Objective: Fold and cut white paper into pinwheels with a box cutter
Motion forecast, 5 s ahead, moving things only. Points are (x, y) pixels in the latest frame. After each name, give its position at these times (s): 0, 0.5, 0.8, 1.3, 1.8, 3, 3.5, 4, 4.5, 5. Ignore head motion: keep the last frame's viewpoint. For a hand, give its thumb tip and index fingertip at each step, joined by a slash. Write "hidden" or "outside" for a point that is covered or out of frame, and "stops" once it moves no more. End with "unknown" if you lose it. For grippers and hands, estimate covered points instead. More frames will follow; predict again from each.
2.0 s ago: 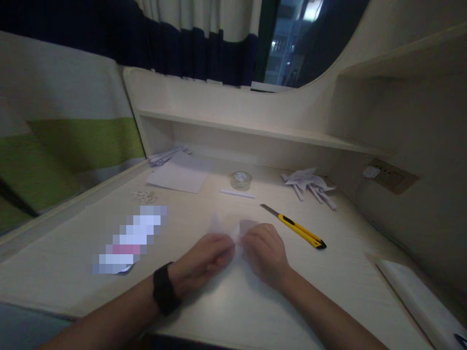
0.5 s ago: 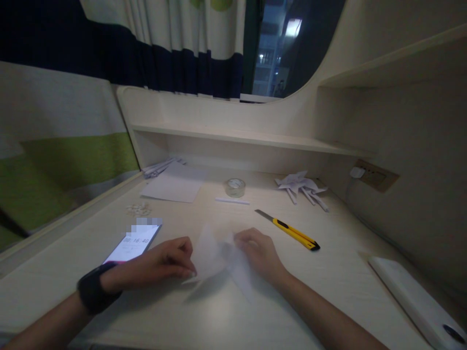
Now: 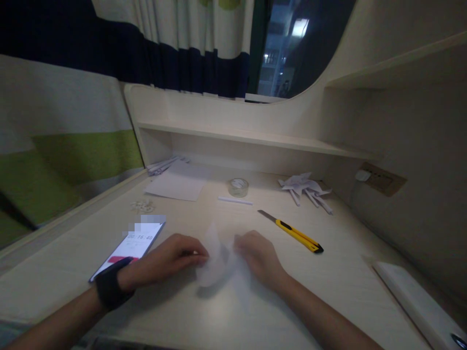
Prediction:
white paper pinwheel: (223, 260) (223, 260) (228, 263) (226, 265) (227, 249) (225, 248) (221, 253) (224, 252) stops
left hand: (206, 258)/(208, 264) (206, 270)/(208, 275) (224, 259)/(219, 266) (214, 257)/(218, 256) (219, 237)/(221, 233) (222, 258)/(220, 261) (219, 258)/(214, 263) (219, 252)/(216, 257) (221, 246)/(216, 245) (218, 242)/(218, 241)
right hand: (240, 247)/(236, 252) (241, 250)/(234, 257) (241, 254)/(232, 260) (240, 252)/(231, 246) (241, 259)/(231, 261) (236, 258)/(229, 255) (226, 239)/(225, 242) (236, 247)/(229, 250) (232, 247)/(233, 253) (232, 247)/(231, 254)

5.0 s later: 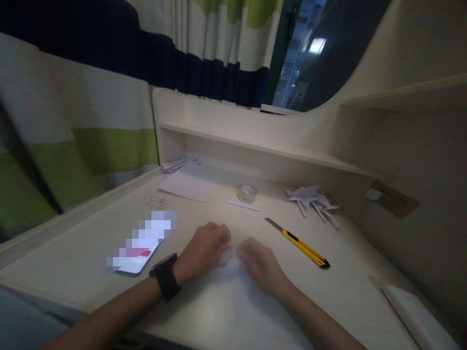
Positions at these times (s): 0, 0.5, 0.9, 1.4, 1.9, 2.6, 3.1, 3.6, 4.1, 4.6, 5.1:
white paper pinwheel: (233, 258) (234, 258) (236, 250) (236, 247) (235, 244) (241, 237) (242, 247) (241, 250) (245, 258) (248, 258) (249, 264)
left hand: (226, 245)/(226, 243) (231, 241)/(231, 241) (230, 252)/(224, 262) (225, 248)/(225, 244) (216, 236)/(214, 238) (235, 218)/(232, 227) (236, 238)/(240, 225) (236, 254)/(236, 252) (239, 253)/(241, 252) (243, 263)/(238, 270) (243, 257)/(243, 255)
right hand: (241, 251)/(240, 257) (243, 250)/(242, 256) (250, 249)/(245, 252) (250, 254)/(243, 257) (253, 252)/(245, 253) (251, 252)/(244, 251) (255, 248)/(248, 249) (250, 242)/(250, 247) (253, 255)/(253, 254) (260, 255)/(256, 259) (263, 259)/(257, 261)

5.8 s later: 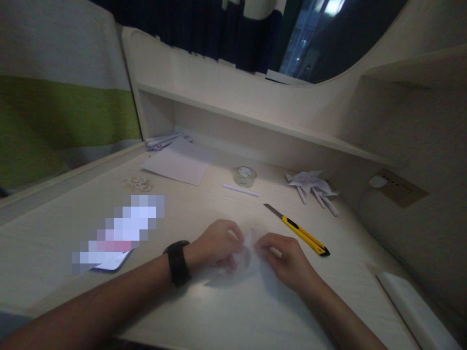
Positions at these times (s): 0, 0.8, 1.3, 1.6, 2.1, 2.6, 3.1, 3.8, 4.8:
right hand: (262, 251)/(257, 253) (262, 251)/(254, 254) (263, 253)/(254, 257) (262, 254)/(252, 257) (265, 253)/(254, 255) (263, 253)/(254, 257) (263, 256)/(253, 260) (262, 256)/(252, 262) (265, 249)/(255, 251)

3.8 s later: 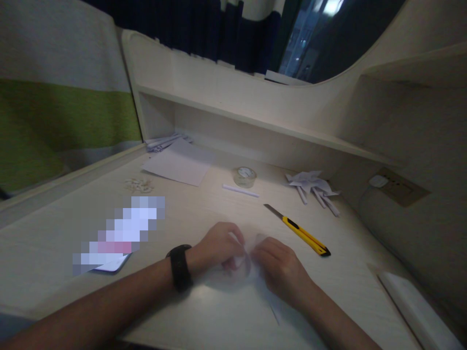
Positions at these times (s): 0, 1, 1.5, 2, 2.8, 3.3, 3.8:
white paper pinwheel: (249, 260) (252, 256) (247, 246) (250, 246) (251, 254) (255, 256) (254, 256)
left hand: (243, 253)/(243, 244) (247, 245)/(247, 240) (247, 234)/(241, 226) (244, 247)/(245, 235) (247, 247)/(244, 239) stops
right hand: (262, 257)/(253, 263) (265, 250)/(256, 252) (265, 250)/(254, 247) (256, 250)/(256, 251) (253, 255)/(261, 253) (255, 256)/(265, 249) (255, 257)/(264, 248)

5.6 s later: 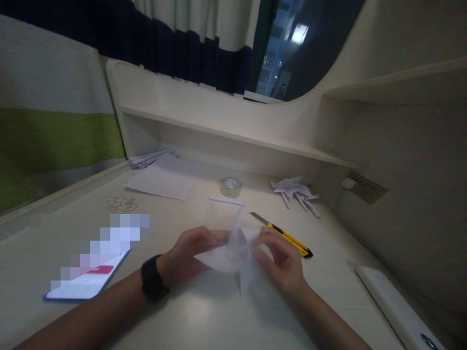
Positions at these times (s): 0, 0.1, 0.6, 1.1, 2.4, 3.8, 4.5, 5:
white paper pinwheel: (238, 253) (240, 246) (245, 242) (245, 249) (248, 256) (255, 257) (253, 252) (254, 250)
left hand: (221, 235)/(236, 240) (217, 230)/(241, 237) (226, 268)/(246, 232) (241, 279)/(253, 247) (247, 278)/(254, 241) (249, 272)/(258, 235) (251, 276)/(260, 239) (259, 277)/(268, 243)
right hand: (256, 251)/(253, 247) (257, 249)/(254, 245) (267, 240)/(263, 237) (269, 252)/(261, 249) (271, 254)/(261, 251) (272, 250)/(266, 245) (272, 248)/(266, 248) (270, 247)/(262, 245)

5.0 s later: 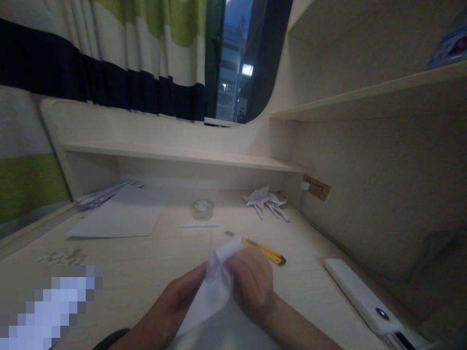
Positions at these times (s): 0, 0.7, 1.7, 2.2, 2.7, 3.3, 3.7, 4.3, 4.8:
white paper pinwheel: (217, 275) (213, 268) (196, 282) (198, 294) (195, 287) (198, 298) (199, 296) (197, 288) (197, 297)
left hand: (220, 304)/(231, 263) (212, 294)/(222, 261) (199, 266)/(201, 272) (204, 273)/(205, 285) (197, 278)/(204, 269) (205, 282)/(214, 279) (204, 279)/(212, 281) (202, 274)/(209, 272) (203, 273)/(198, 287)
right hand: (234, 266)/(227, 266) (233, 258)/(223, 261) (212, 271)/(207, 273) (212, 273)/(205, 277) (213, 273)/(206, 278) (204, 286)/(207, 288) (206, 282)/(205, 285) (215, 278)/(205, 277) (214, 283)/(204, 285)

